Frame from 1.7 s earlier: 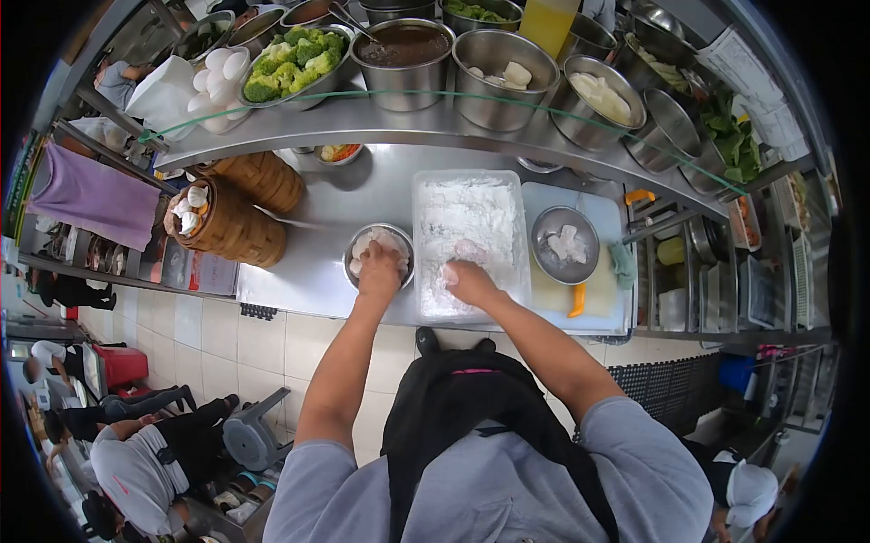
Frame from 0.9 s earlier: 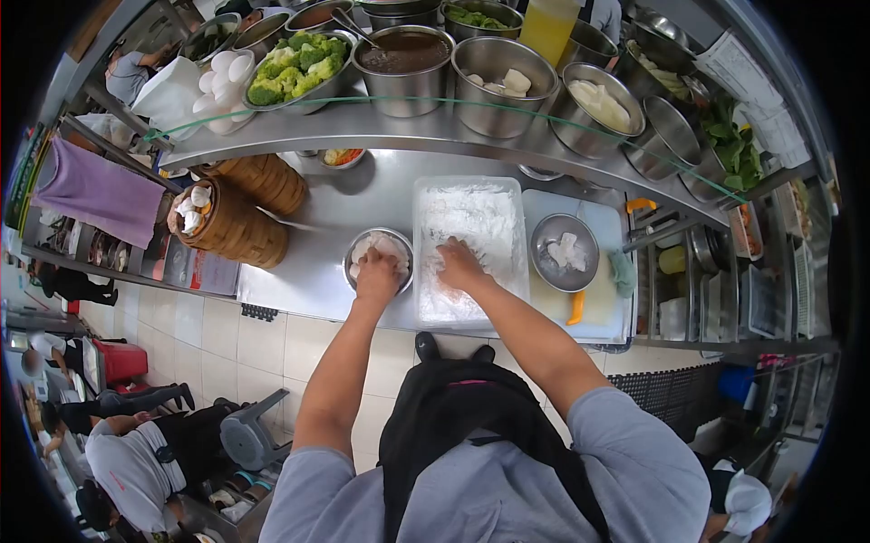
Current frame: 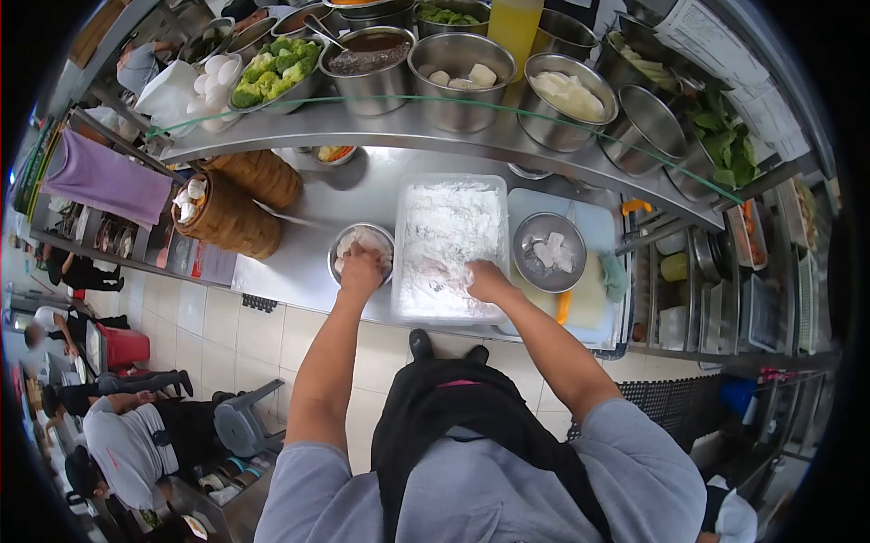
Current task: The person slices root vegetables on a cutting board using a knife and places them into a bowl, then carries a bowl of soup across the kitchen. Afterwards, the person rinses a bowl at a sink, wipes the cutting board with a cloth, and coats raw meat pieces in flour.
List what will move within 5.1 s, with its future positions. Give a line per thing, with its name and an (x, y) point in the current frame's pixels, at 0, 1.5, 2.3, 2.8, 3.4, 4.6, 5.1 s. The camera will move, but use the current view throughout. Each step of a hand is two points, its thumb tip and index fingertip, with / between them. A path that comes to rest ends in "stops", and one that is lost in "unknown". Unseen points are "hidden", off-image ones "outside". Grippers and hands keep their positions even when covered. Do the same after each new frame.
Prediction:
raw meat slice: (438, 276) (456, 261) (531, 238) hidden hidden hidden hidden
bunch of raw meat slices: hidden (362, 253) (457, 283) hidden hidden hidden hidden
left hand: (379, 269)/(379, 255) (365, 265)/(363, 250) (456, 281)/(458, 270) (394, 258)/(402, 249) (366, 271)/(372, 262) (353, 271)/(358, 264) (387, 261)/(384, 252)
right hand: (468, 287)/(466, 268) (450, 273)/(454, 259) (528, 248)/(531, 230) (436, 307)/(424, 274) (438, 293)/(425, 272) (454, 263)/(458, 236) (448, 288)/(441, 259)

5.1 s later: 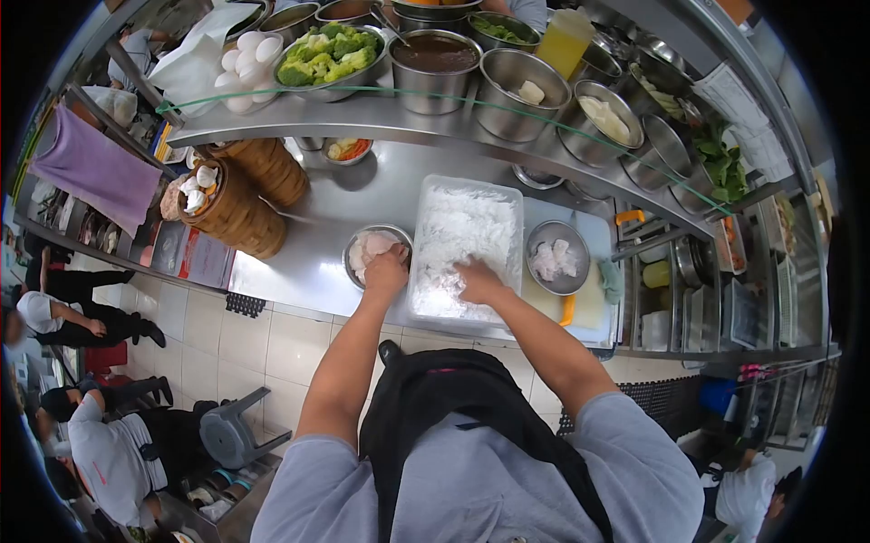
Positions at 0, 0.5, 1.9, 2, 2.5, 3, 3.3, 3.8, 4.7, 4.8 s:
bunch of raw meat slices: hidden hidden (450, 254) (450, 254) (450, 254) (450, 254) (462, 250) (480, 239) (539, 252) (557, 255)
left hand: (406, 263)/(402, 254) (388, 260)/(387, 252) (389, 267)/(387, 259) (389, 267)/(387, 257) (390, 268)/(389, 258) (390, 267)/(386, 260) (389, 267)/(386, 260) (387, 267)/(385, 258) (388, 261)/(394, 245) (378, 257)/(381, 244)
right hand: (463, 290)/(455, 263) (461, 277)/(462, 248) (481, 290)/(476, 275) (481, 297)/(474, 284) (458, 296)/(461, 269) (477, 279)/(473, 272) (461, 252)/(465, 243) (474, 250)/(476, 237) (539, 248)/(532, 234) (566, 247)/(563, 238)

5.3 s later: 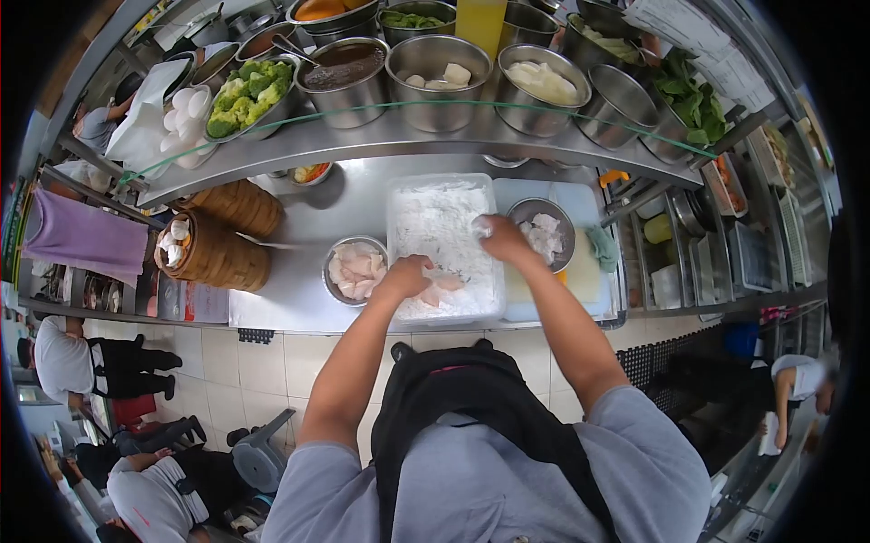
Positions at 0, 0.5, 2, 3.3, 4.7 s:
bunch of raw meat slices: (436, 286) hidden (405, 270) (416, 279) (431, 256)
left hand: (424, 278)/(427, 267) (396, 279)/(399, 268) (354, 295)/(356, 284) (350, 297)/(351, 287) (344, 295)/(346, 284)
right hand: (480, 240)/(477, 223) (421, 302)/(408, 276) (458, 267)/(455, 253) (435, 286)/(425, 269) (435, 264)/(433, 246)

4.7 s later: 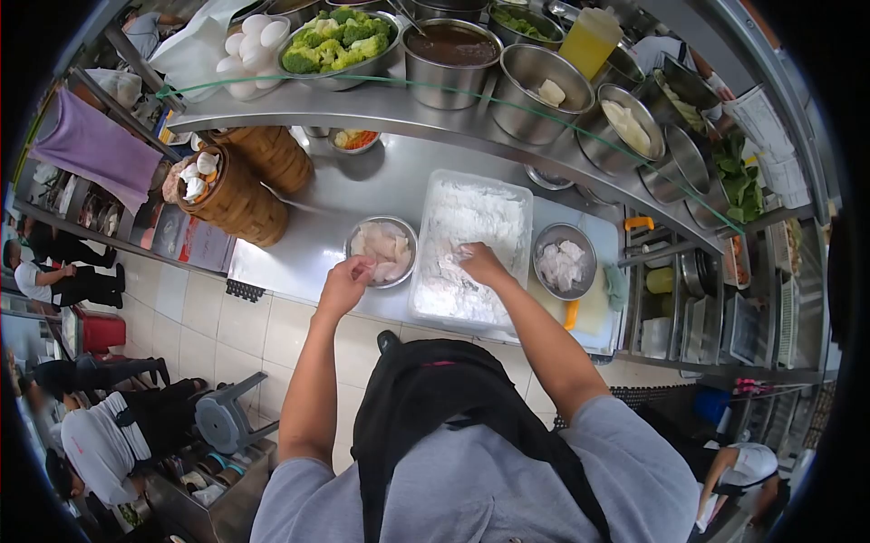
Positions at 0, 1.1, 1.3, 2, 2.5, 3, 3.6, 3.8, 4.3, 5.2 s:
bunch of raw meat slices: (461, 255) (451, 275) (453, 277) (559, 267) (560, 270) hidden hidden hidden hidden hidden
raw meat slice: hidden hidden hidden hidden hidden (449, 275) (441, 260) (451, 266) (471, 252) (467, 244)
left hand: (367, 274)/(371, 263) (397, 262)/(405, 250) (399, 263)/(408, 253) (399, 265)/(409, 257) (393, 250)/(395, 238) (447, 281)/(452, 271) (442, 266)/(444, 257) (452, 271)/(452, 260) (453, 260)/(460, 250) (423, 275)/(428, 265)
right hand: (460, 264)/(461, 246) (452, 290)/(450, 278) (457, 292)/(455, 280) (562, 255)/(569, 239) (452, 311)/(442, 291) (460, 314)/(459, 285) (465, 309)/(449, 302) (490, 279)/(479, 262) (485, 284)/(493, 256) (483, 271)/(485, 246)

